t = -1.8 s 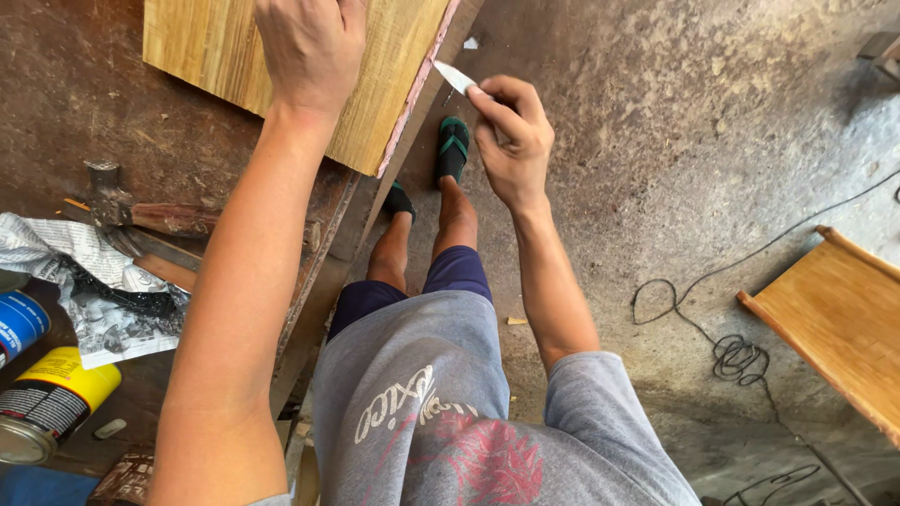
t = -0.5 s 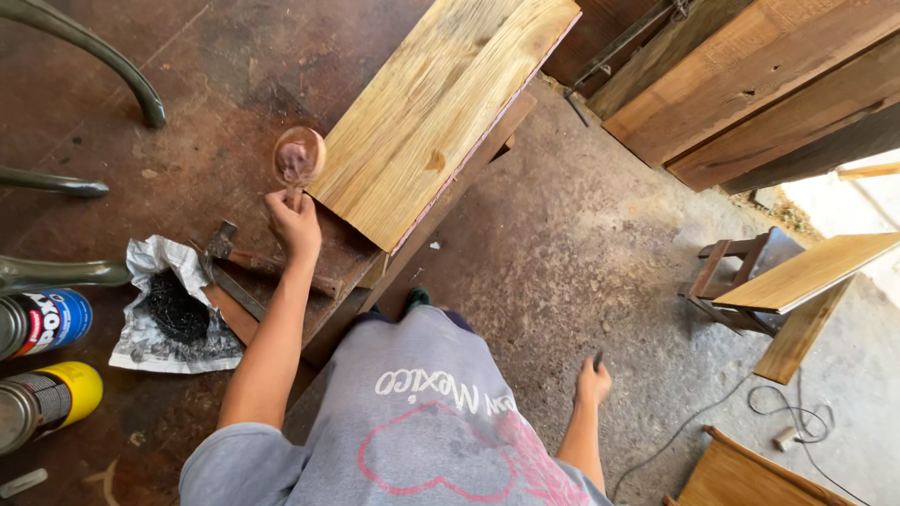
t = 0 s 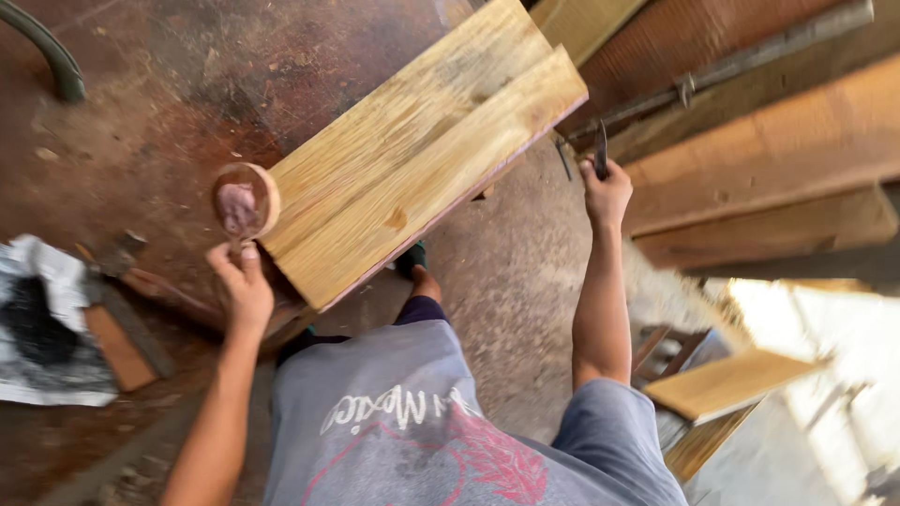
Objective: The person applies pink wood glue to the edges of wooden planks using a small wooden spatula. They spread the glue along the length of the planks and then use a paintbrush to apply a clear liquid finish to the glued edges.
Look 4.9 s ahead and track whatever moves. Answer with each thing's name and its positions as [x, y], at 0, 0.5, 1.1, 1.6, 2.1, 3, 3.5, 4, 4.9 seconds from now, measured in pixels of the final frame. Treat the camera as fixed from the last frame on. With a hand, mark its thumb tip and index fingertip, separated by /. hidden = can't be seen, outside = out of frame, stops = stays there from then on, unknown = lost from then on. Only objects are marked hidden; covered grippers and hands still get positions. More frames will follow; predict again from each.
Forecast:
round wooden paddle with pink glue: [245, 202] [180, 232] [105, 130] [107, 99] [95, 210] [129, 274] [144, 255] [135, 256] outside
small thin spatula: [600, 152] [542, 107] [498, 27] [480, 18] [227, 172] [209, 125] [524, 71] [535, 58] outside
narrow wooden plank with pink edge: [436, 183] [372, 193] [291, 105] [283, 91] outside stops
pair of wide wooden planks: [398, 126] [398, 126] [398, 126] [398, 126] [398, 126] [398, 126] [316, 172] [317, 168] [297, 151]
left hand: [245, 244]/[230, 240] [192, 272]/[180, 275] [103, 169]/[97, 177] [107, 119]/[101, 128] [104, 259]/[95, 257] [139, 317]/[128, 314] [165, 287]/[162, 291] [153, 290]/[153, 293] outside/[5, 239]
right hand: [583, 163]/[589, 161] [531, 121]/[544, 121] [486, 52]/[494, 56] [473, 43]/[489, 49] [246, 170]/[236, 166] [235, 129]/[228, 129] [529, 80]/[532, 80] [540, 78]/[543, 76] outside

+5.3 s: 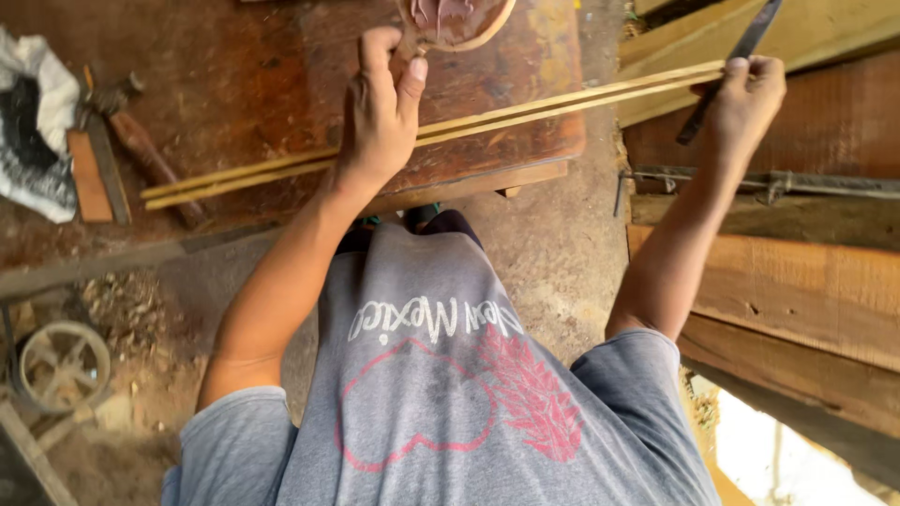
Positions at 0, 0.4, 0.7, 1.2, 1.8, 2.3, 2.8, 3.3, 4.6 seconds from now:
round wooden paddle with pink glue: [453, 20] outside outside [517, 42] [520, 49] [506, 51] [502, 36] [498, 52] [503, 58]
small thin spatula: [740, 56] [552, 90] [719, 67] [553, 94] [532, 88] [761, 104] [732, 101] [733, 108] [688, 124]
pair of wide wooden planks: [443, 129] [481, 122] stops
left hand: [413, 60]/[398, 49] [468, 33]/[457, 24] [490, 49]/[476, 34] [472, 102]/[461, 88] [470, 107]/[457, 89] [467, 95]/[452, 74] [467, 95]/[450, 73] [462, 103]/[448, 80] [467, 107]/[454, 83]
right hand: [751, 64]/[745, 65] [581, 125]/[577, 113] [719, 88]/[729, 66] [575, 128]/[575, 101] [556, 128]/[547, 97] [752, 141]/[772, 119] [703, 128]/[725, 110] [716, 147]/[732, 128] [684, 149]/[693, 132]

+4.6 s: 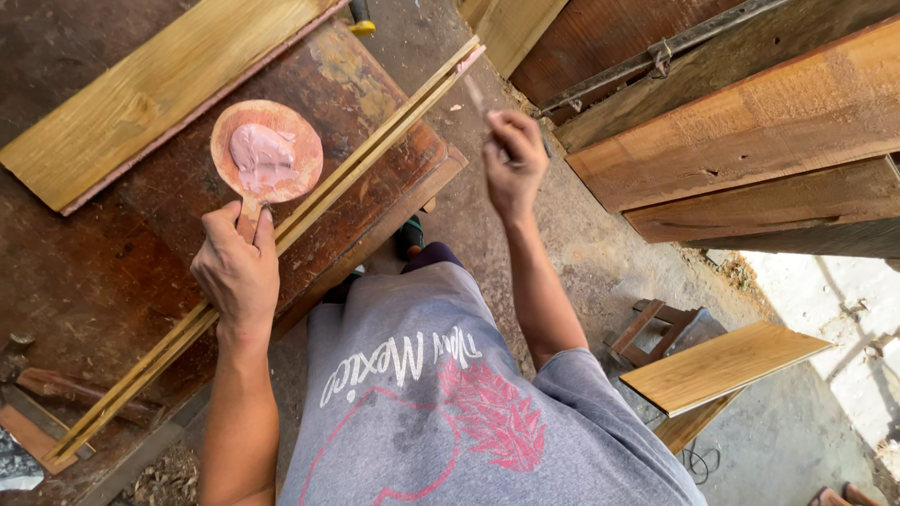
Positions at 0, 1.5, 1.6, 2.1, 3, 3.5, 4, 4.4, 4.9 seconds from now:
round wooden paddle with pink glue: [266, 152] [268, 149] [268, 146] [259, 150] [258, 126] [256, 122] [264, 117] stops
small thin spatula: [477, 98] [494, 73] [498, 59] [448, 112] [297, 156] [283, 161] [458, 72] [468, 60] [428, 125]
left hand: [267, 213]/[233, 206] [269, 212]/[236, 204] [268, 210]/[235, 203] [263, 211]/[230, 205] [259, 194]/[225, 192] [258, 192]/[223, 193] [266, 185]/[230, 183] stops
right hand: [489, 120]/[484, 105] [516, 92]/[505, 78] [517, 81]/[509, 67] [464, 136]/[458, 117] [356, 179]/[322, 163] [339, 183]/[303, 167] [463, 116]/[462, 93] [482, 107]/[476, 85] [448, 142]/[441, 124]

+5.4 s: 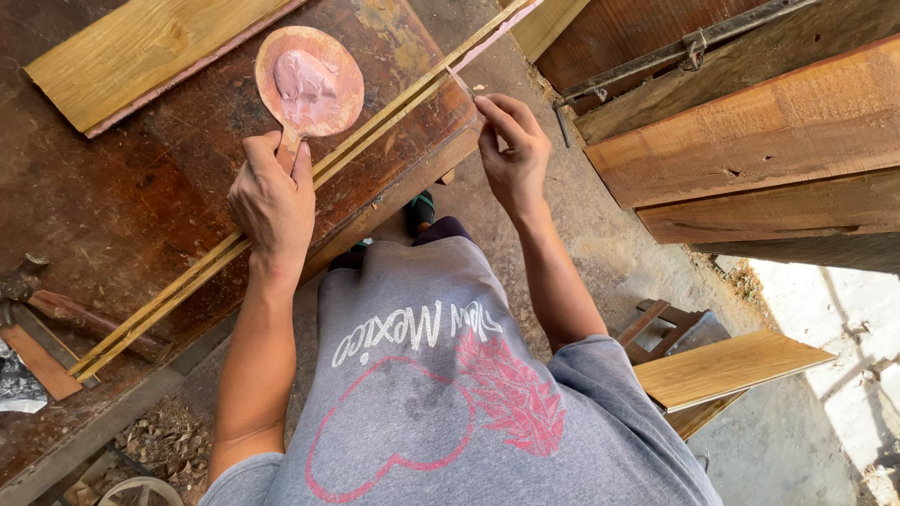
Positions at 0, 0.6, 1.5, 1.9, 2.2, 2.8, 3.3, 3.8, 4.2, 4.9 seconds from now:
round wooden paddle with pink glue: [309, 83] [307, 79] [295, 56] [310, 66] [322, 63] [326, 61] [316, 62] [310, 61] [307, 65] [293, 65]
small thin spatula: [465, 87] [440, 109] [396, 131] [331, 96] [346, 120] [482, 81] [432, 95] [421, 102] [432, 99] [383, 103]
left hand: [305, 147]/[277, 137] [306, 145]/[275, 136] [297, 132]/[267, 124] [302, 132]/[270, 128] [311, 130]/[281, 128] [315, 130]/[286, 123] [309, 132]/[280, 126] [304, 129]/[274, 123] [303, 129]/[271, 126] [292, 127]/[264, 125]
right hand: [479, 126]/[471, 106] [474, 137]/[463, 113] [432, 152]/[415, 128] [381, 127]/[349, 99] [405, 138]/[380, 116] [495, 118]/[489, 97] [447, 136]/[436, 116] [451, 135]/[438, 111] [443, 140]/[433, 118] [409, 157]/[398, 135]

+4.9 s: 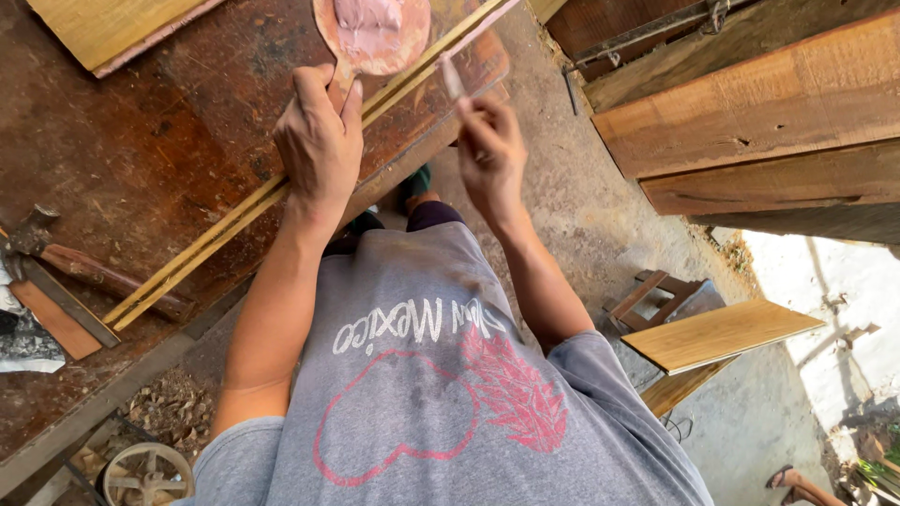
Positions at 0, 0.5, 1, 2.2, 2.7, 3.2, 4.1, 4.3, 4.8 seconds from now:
round wooden paddle with pink glue: [371, 25] [245, 42] [296, 65] [320, 54] [313, 65] [316, 60] [305, 58] [316, 48] [315, 58]
small thin spatula: [454, 82] [453, 125] [338, 101] [524, 44] [462, 102] [454, 79] [452, 83] [409, 111] [327, 96]
left hand: [358, 91]/[331, 84] [254, 124]/[224, 116] [285, 135]/[249, 128] [312, 124]/[281, 114] [306, 133]/[273, 125] [310, 132]/[278, 123] [303, 128]/[269, 117] [309, 122]/[276, 113] [306, 132]/[272, 121]
right hand: [469, 142]/[463, 117] [479, 162]/[475, 137] [389, 136]/[362, 110] [530, 103]/[531, 77] [483, 128]/[477, 107] [469, 131]/[460, 110] [461, 133]/[453, 112] [449, 143]/[434, 119] [379, 136]/[344, 106]

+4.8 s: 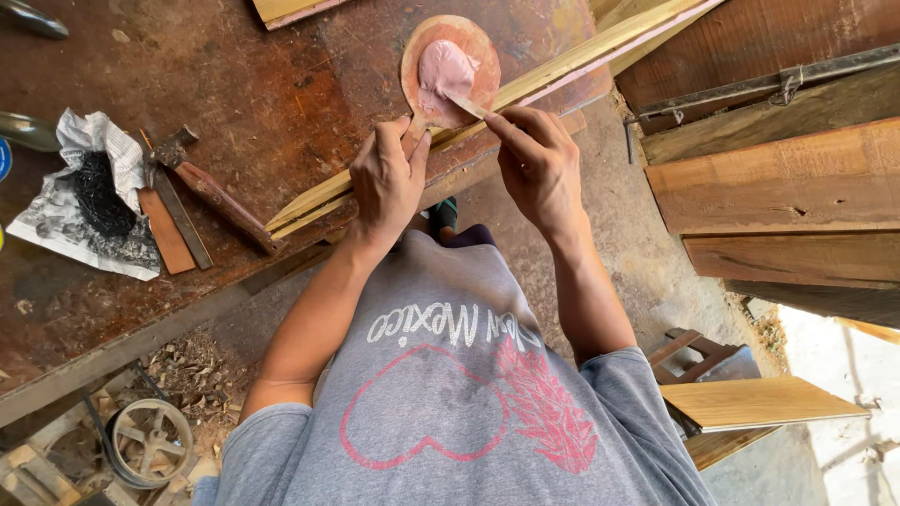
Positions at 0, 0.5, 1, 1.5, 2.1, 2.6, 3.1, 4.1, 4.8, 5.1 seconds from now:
round wooden paddle with pink glue: [449, 73] [433, 59] [434, 50] [399, 63] [360, 75] [366, 72] [374, 58] [372, 68] [337, 60] [345, 60]
small thin spatula: [470, 107] [528, 105] [515, 107] [528, 106] [511, 96] [535, 85] [526, 103] [366, 106] [485, 114] [520, 71]
left hand: [428, 138]/[405, 127] [416, 124]/[390, 114] [422, 111]/[397, 102] [384, 119]/[364, 118] [356, 133]/[330, 126] [358, 131]/[331, 123] [363, 126]/[333, 116] [354, 132]/[332, 124] [338, 127]/[319, 125] [345, 124]/[326, 123]
right hand: [506, 143]/[488, 116] [534, 145]/[536, 123] [542, 140]/[536, 117] [544, 152]/[542, 129] [530, 137]/[526, 114] [551, 135]/[547, 110] [532, 133]/[531, 110] [413, 138]/[386, 112] [498, 146]/[496, 120] [534, 115]/[527, 90]

